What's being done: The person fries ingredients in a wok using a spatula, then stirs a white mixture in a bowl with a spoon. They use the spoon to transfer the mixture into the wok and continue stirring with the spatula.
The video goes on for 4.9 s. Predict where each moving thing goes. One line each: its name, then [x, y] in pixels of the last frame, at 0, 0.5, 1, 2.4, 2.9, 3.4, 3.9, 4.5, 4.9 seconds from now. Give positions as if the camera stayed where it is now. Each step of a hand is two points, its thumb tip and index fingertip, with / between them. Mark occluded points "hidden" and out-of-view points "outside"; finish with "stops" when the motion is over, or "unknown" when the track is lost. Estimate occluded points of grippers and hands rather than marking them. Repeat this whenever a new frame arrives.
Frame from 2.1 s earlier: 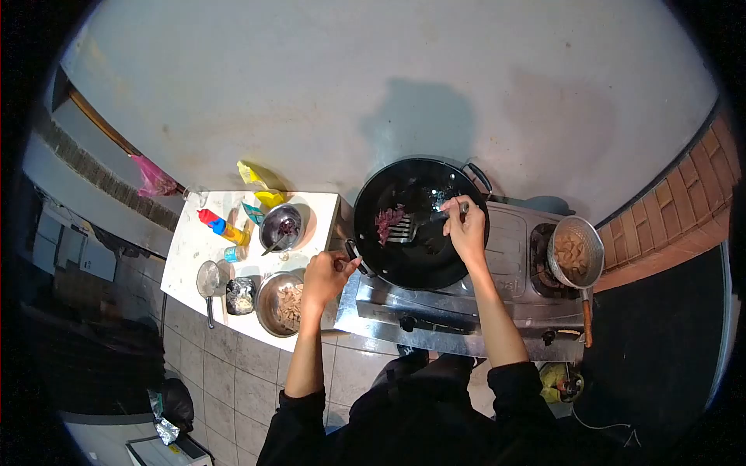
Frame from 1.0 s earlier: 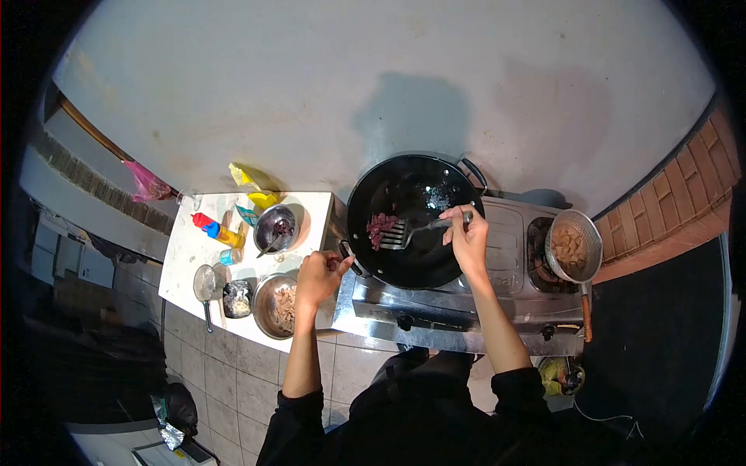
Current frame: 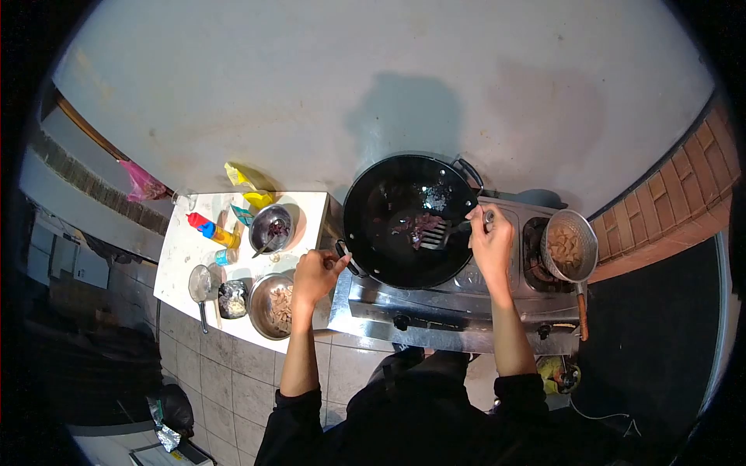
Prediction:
slotted metal spatula: [450, 231] [407, 225] [425, 220] [454, 225] [432, 251] [432, 259] [429, 259] [322, 213] [259, 215]
left hand: [349, 256]/[334, 264] [348, 258]/[334, 264] [349, 260]/[336, 264] [344, 264]/[332, 269] [345, 262]/[336, 262] [345, 264]/[340, 264] [325, 270]/[322, 270] [254, 269]/[253, 273] [253, 259]/[248, 260]
right hand: [474, 209]/[474, 216] [435, 202]/[432, 211] [457, 200]/[452, 208] [495, 204]/[487, 212] [468, 243]/[461, 246] [465, 258]/[458, 258] [474, 248]/[465, 252] [370, 193]/[364, 199] [277, 205]/[276, 206]

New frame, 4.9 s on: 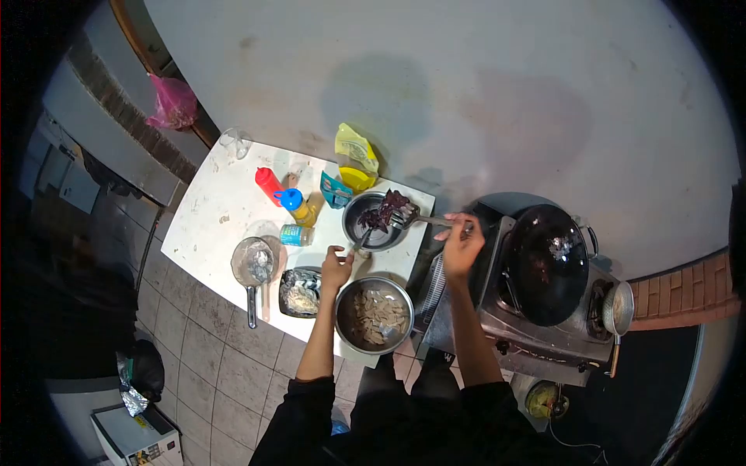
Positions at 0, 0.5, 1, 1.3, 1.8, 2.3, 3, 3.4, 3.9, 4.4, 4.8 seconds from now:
slotted metal spatula: [424, 218] [387, 220] [388, 216] [425, 210] [616, 293] [602, 297] [574, 277] [562, 272] [559, 279] [563, 296] [559, 301]
left hand: [353, 252]/[340, 249] [358, 246]/[348, 243] [357, 248]/[348, 245] [350, 256]/[349, 255] [493, 311]/[489, 306] [519, 298]/[505, 288] [520, 298]/[505, 297] stops
right hand: [458, 217]/[454, 216] [385, 228]/[385, 220] [390, 234]/[390, 226] [454, 232]/[450, 228] [644, 324]/[636, 320] [609, 283]/[609, 286] [589, 271]/[584, 278] [583, 270]/[577, 273] [582, 280]/[576, 282] [584, 305]/[578, 305] [584, 310]/[577, 311]

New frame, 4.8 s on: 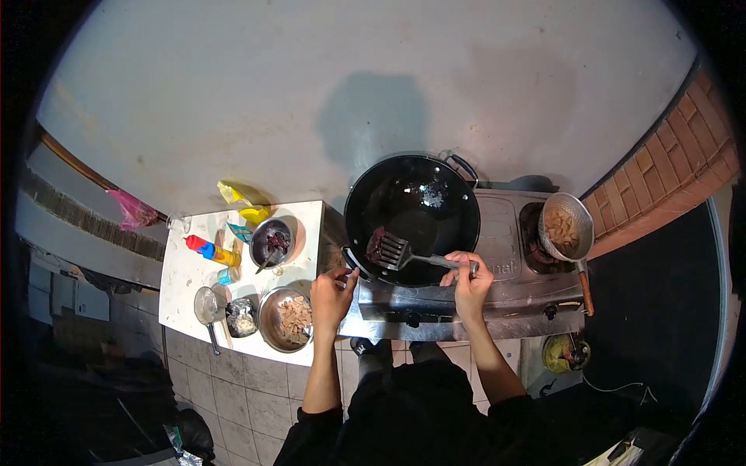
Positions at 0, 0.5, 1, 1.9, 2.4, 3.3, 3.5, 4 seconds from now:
slotted metal spatula: [417, 257] [422, 254] [422, 242] [265, 231] [254, 241] [424, 239] [458, 241] [437, 224]
left hand: [357, 271]/[348, 273] [352, 272]/[343, 274] [340, 277]/[335, 280] [254, 313]/[256, 315] [245, 318]/[247, 319] [331, 292]/[333, 292] [349, 278]/[344, 279] [358, 269]/[350, 272]
right hand: [463, 256]/[455, 260] [474, 251]/[464, 255] [477, 247]/[467, 247] [280, 214]/[281, 218] [258, 247]/[257, 241] [489, 242]/[479, 242] [480, 229]/[482, 233] [448, 204]/[453, 211]

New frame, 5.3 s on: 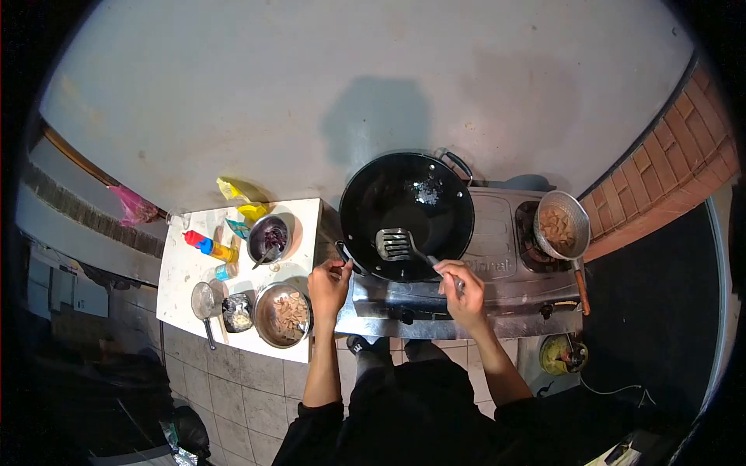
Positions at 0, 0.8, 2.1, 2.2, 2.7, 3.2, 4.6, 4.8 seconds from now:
slotted metal spatula: [414, 252] [423, 263] [266, 238] [264, 238] [267, 225] [384, 224] [479, 251] [479, 251]
left hand: [351, 262]/[341, 266] [348, 263]/[340, 268] [244, 320]/[248, 323] [244, 317]/[247, 321] [251, 307]/[254, 309] [302, 287]/[305, 286] [347, 278]/[343, 293] [342, 303]/[339, 312]
right hand: [445, 275]/[443, 271] [463, 280]/[460, 277] [263, 250]/[260, 245] [264, 251]/[260, 247] [274, 237]/[272, 233] [428, 273]/[423, 260] [508, 285]/[519, 264] [518, 292]/[535, 272]

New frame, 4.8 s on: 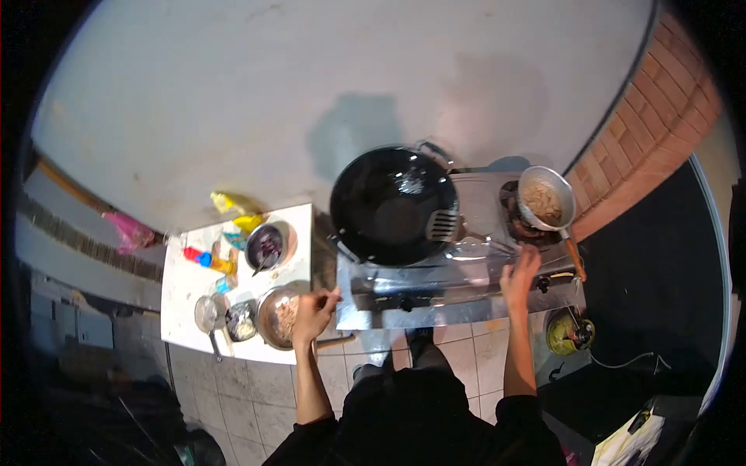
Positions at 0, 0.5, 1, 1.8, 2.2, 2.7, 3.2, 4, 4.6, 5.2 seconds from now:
black square bowl of white batter: [241, 322] [241, 322] [241, 322] [234, 361] [253, 355] [301, 329] [360, 306] [370, 305] [385, 300] [381, 291]
metal spoon: [260, 327] [260, 327] [260, 327] [252, 368] [258, 370] [313, 353] [370, 330] [396, 332] [409, 312] [414, 287]
left hand: [340, 291]/[338, 302] [272, 367]/[277, 373] [269, 379]/[274, 377] [227, 386]/[239, 373] [225, 356]/[242, 340] [256, 331]/[279, 310] [313, 306]/[337, 287] [319, 314]/[342, 286] [340, 307]/[359, 284] [329, 297]/[365, 276]
right hand: [511, 267]/[525, 244] [324, 346]/[320, 340] [259, 337]/[264, 341] [259, 363]/[263, 372] [270, 366]/[281, 373] [339, 350]/[331, 343] [388, 321]/[378, 323] [409, 331]/[400, 327] [426, 300]/[414, 305] [442, 276]/[429, 280]

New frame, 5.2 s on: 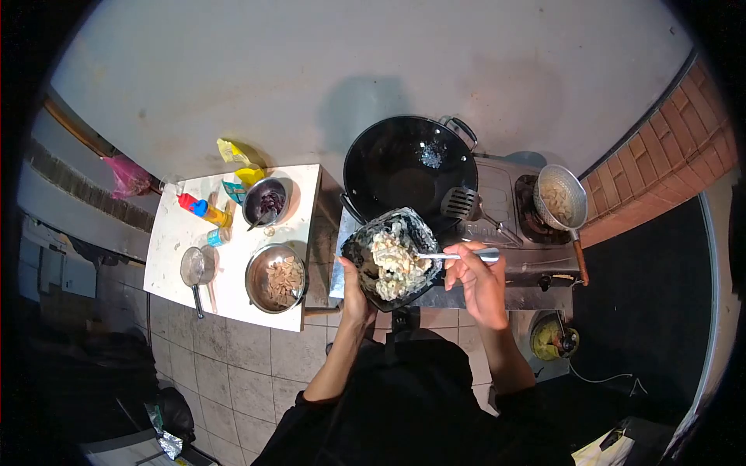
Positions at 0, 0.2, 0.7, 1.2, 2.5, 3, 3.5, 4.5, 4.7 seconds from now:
black square bowl of white batter: [393, 259] [393, 253] [387, 249] [385, 250] [334, 272] [317, 281] [312, 283] [323, 313] [315, 321]
metal spoon: [437, 255] [446, 240] [450, 229] [441, 229] [425, 174] [428, 179] [442, 166] [335, 349] [310, 360]
left hand: [337, 257]/[376, 241] [339, 249]/[370, 235] [337, 248]/[354, 238] [335, 251]/[349, 242] [279, 287]/[280, 276] [261, 300]/[263, 286] [255, 300]/[253, 288] [268, 295]/[298, 287] [258, 299]/[287, 284]
right hand: [465, 250]/[450, 252] [477, 233]/[461, 235] [478, 222]/[463, 223] [467, 219]/[452, 223] [430, 167]/[428, 168] [430, 173]/[427, 176] [455, 164]/[447, 165] [352, 367]/[345, 356] [323, 378]/[316, 364]

